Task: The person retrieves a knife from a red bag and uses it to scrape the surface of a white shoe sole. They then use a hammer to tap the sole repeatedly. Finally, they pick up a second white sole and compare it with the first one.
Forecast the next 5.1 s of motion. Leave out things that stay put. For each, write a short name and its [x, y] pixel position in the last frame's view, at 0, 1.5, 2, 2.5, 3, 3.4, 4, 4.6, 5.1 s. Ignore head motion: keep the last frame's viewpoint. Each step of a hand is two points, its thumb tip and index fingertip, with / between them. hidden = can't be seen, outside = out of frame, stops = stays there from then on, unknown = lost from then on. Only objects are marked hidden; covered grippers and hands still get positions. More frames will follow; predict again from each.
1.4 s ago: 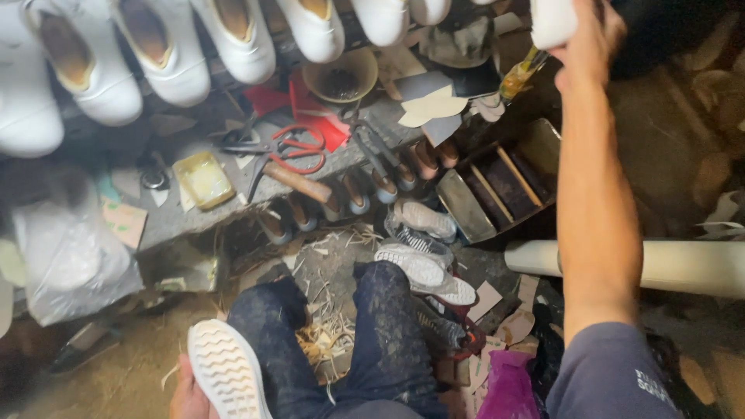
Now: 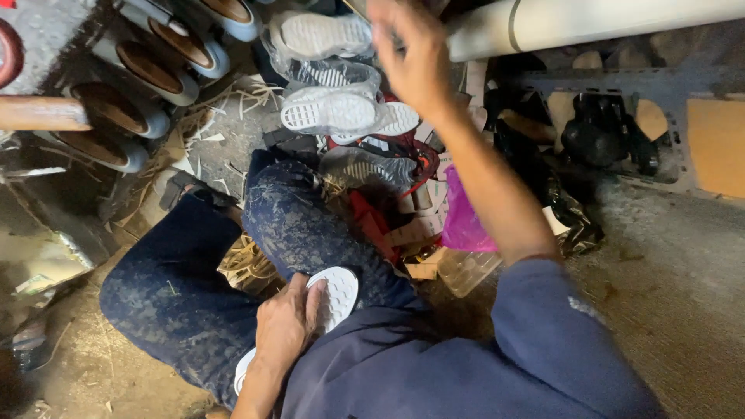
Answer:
red camouflage bag: [390, 186] [390, 186] [387, 181] [442, 178] [376, 304] [197, 363] [215, 309] [191, 286] [200, 276]
flat steel knife: hidden [324, 291] [262, 305] [270, 269] hidden hidden hidden hidden hidden
dark knife sheath: hidden [261, 281] [189, 334] [221, 309] hidden hidden hidden hidden hidden
left hand: [320, 285]/[303, 300] [284, 287]/[261, 263] [198, 338]/[196, 328] [223, 326]/[236, 356] outside [190, 400]/[191, 390] [127, 329]/[108, 335] [144, 322]/[135, 304] [140, 312]/[125, 293]

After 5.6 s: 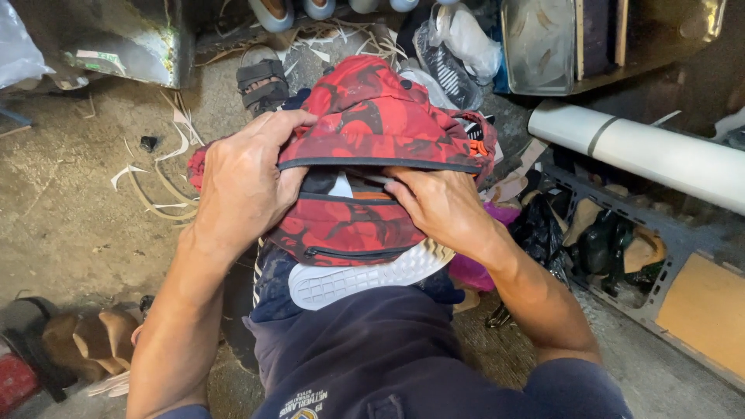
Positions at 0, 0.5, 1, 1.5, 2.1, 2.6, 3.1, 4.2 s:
red camouflage bag: [361, 157] [365, 171] [366, 159] [363, 155] [361, 154] [368, 177] [218, 256] [159, 283]
thin metal sharpening file: hidden hidden hidden hidden [354, 166] [615, 216] [578, 233] [241, 211]
left hand: [309, 151]/[316, 124] [315, 181]/[320, 135] [329, 196]/[317, 110] [303, 160]/[317, 86] [321, 167]/[315, 91] [314, 237]/[325, 205] [100, 382]/[75, 351] [262, 231]/[276, 223]
right hand: [389, 179]/[388, 175] [349, 282]/[338, 277] [403, 164]/[400, 143] [375, 174]/[375, 165] [377, 174]/[377, 170] [591, 231]/[606, 186] [602, 224]/[562, 190] [384, 182]/[377, 151]

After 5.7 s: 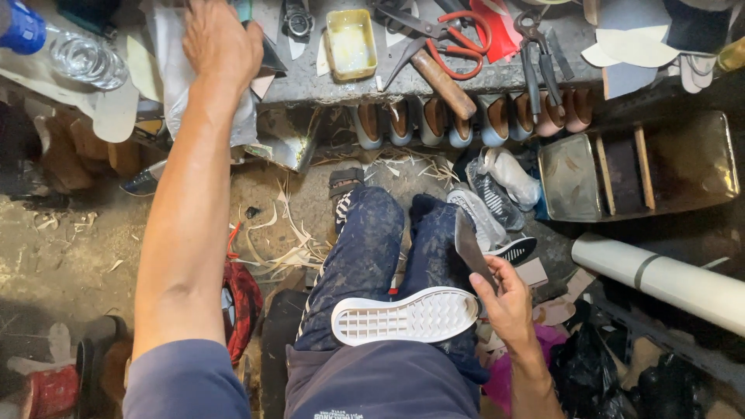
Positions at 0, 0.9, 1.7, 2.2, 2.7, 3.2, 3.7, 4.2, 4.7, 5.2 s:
white rubber sole: [405, 318] [405, 318] [405, 318] [405, 318] [405, 318] [405, 318] [405, 318] [405, 318] [405, 318] [436, 328]
flat steel knife: [473, 251] [488, 334] [460, 372] [464, 373] [442, 374] [444, 366] [458, 343] [500, 302] [518, 338] hidden
thin metal sharpening file: hidden [404, 321] [418, 373] [433, 368] [422, 375] [428, 372] [435, 361] [275, 68] [252, 24] [252, 24]
left hand: [256, 28]/[233, 21] [372, 339]/[367, 334] [389, 384]/[381, 380] [394, 392]/[386, 384] [399, 394]/[384, 391] [398, 386]/[381, 389] [401, 375]/[394, 373] [269, 84]/[274, 99] [377, 169]/[377, 141] [422, 322]/[419, 287]
right hand: [476, 275]/[481, 259] [476, 341]/[474, 343] [452, 397]/[456, 387] [464, 381]/[470, 378] [457, 382]/[460, 368] [447, 373]/[453, 380] [448, 364]/[450, 364] [473, 315]/[488, 301] [505, 342]/[507, 337] outside

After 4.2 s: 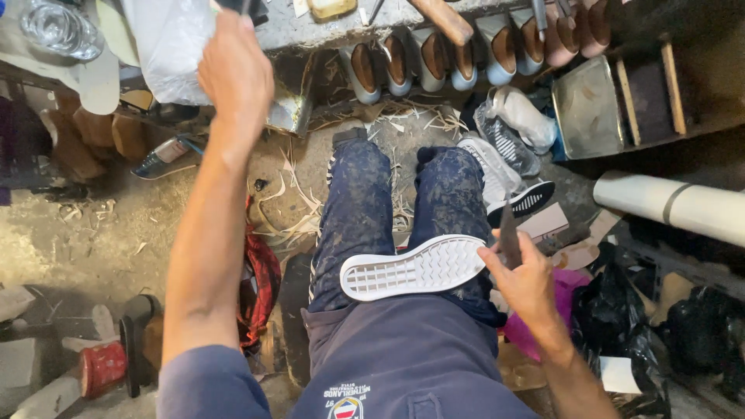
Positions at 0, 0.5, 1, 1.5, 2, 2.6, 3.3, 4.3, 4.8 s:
white rubber sole: [413, 269] [413, 269] [446, 271] [462, 257] [443, 283] [448, 292] outside hidden hidden
flat steel knife: [510, 239] [533, 276] hidden hidden hidden [531, 277] hidden [448, 229] [444, 228]
thin metal sharpening file: [246, 9] outside outside outside outside outside outside hidden hidden
white shoe upper on a last: hidden hidden hidden outside [635, 92] [279, 169] [408, 218] stops
left hand: [243, 30]/[252, 48] [364, 106]/[360, 75] [431, 267]/[427, 234] [438, 244]/[432, 214] [473, 197]/[465, 127] [237, 155]/[209, 120] [405, 192]/[397, 169] [381, 178]/[411, 177] [377, 173]/[415, 172]
right hand: [483, 255]/[498, 239] [519, 281]/[522, 276] outside outside [684, 183]/[664, 194] [507, 275]/[507, 281] outside/[639, 11] [454, 230]/[446, 236] [453, 233]/[444, 239]

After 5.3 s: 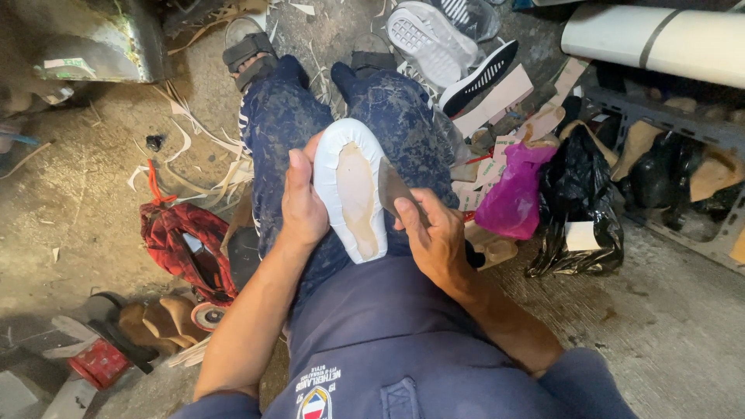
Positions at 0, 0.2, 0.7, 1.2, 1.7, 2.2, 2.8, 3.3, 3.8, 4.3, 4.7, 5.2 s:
flat steel knife: [396, 192] [393, 178] [390, 158] [395, 162] [391, 159] [392, 156] [382, 145] [386, 155] [448, 141] [386, 221] [354, 240] [347, 238]
white shoe upper on a last: [352, 190] [354, 190] [357, 190] [360, 193] [360, 199] [365, 201] [366, 202] [369, 205] [366, 203] [334, 210] [338, 203] [334, 202]
left hand: [287, 154]/[343, 127] [294, 156]/[352, 127] [296, 158]/[356, 126] [303, 165]/[358, 133] [301, 165]/[360, 133] [304, 171]/[369, 138] [303, 171]/[377, 141] [302, 171]/[388, 144] [321, 182]/[377, 147] [251, 200]/[304, 147] [247, 196]/[300, 136] [251, 192]/[295, 134]
right hand: [405, 199]/[400, 203] [404, 186]/[397, 192] [398, 172]/[396, 182] [403, 176]/[405, 186] [401, 166]/[408, 183] [404, 164]/[416, 176] [402, 148]/[416, 146] [398, 149]/[423, 139] [458, 144]/[469, 137] [401, 244]/[395, 206] [378, 263]/[366, 236] [369, 259]/[355, 233]

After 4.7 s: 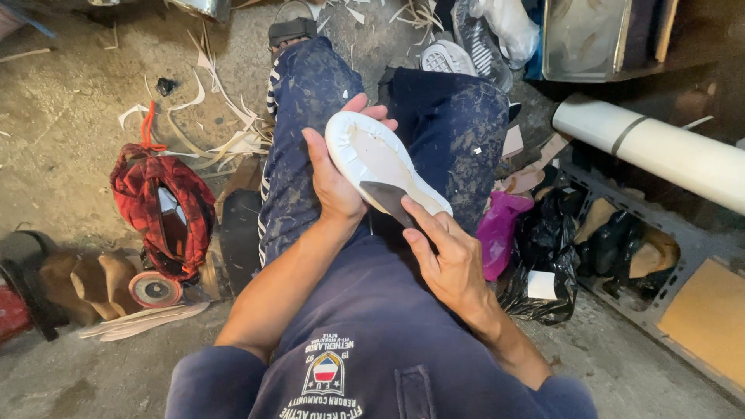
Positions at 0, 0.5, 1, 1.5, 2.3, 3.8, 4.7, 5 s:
flat steel knife: [391, 203] [387, 198] [366, 184] [377, 196] [371, 181] [403, 193] [571, 190] [492, 184]
white shoe upper on a last: [382, 166] [379, 165] [388, 162] [385, 173] [354, 178] [359, 184] [395, 207] [378, 209]
left hand: [303, 133]/[364, 97] [307, 131]/[361, 93] [315, 135]/[368, 97] [314, 144]/[367, 105] [300, 159]/[353, 114] [293, 160]/[354, 120] [281, 196]/[344, 181] [408, 233]/[363, 153]
right hand: [408, 230]/[404, 201] [403, 222]/[397, 194] [390, 217]/[383, 187] [390, 222]/[385, 191] [368, 196]/[379, 178] [384, 197]/[390, 199] [550, 203]/[549, 179] [490, 194]/[482, 182]

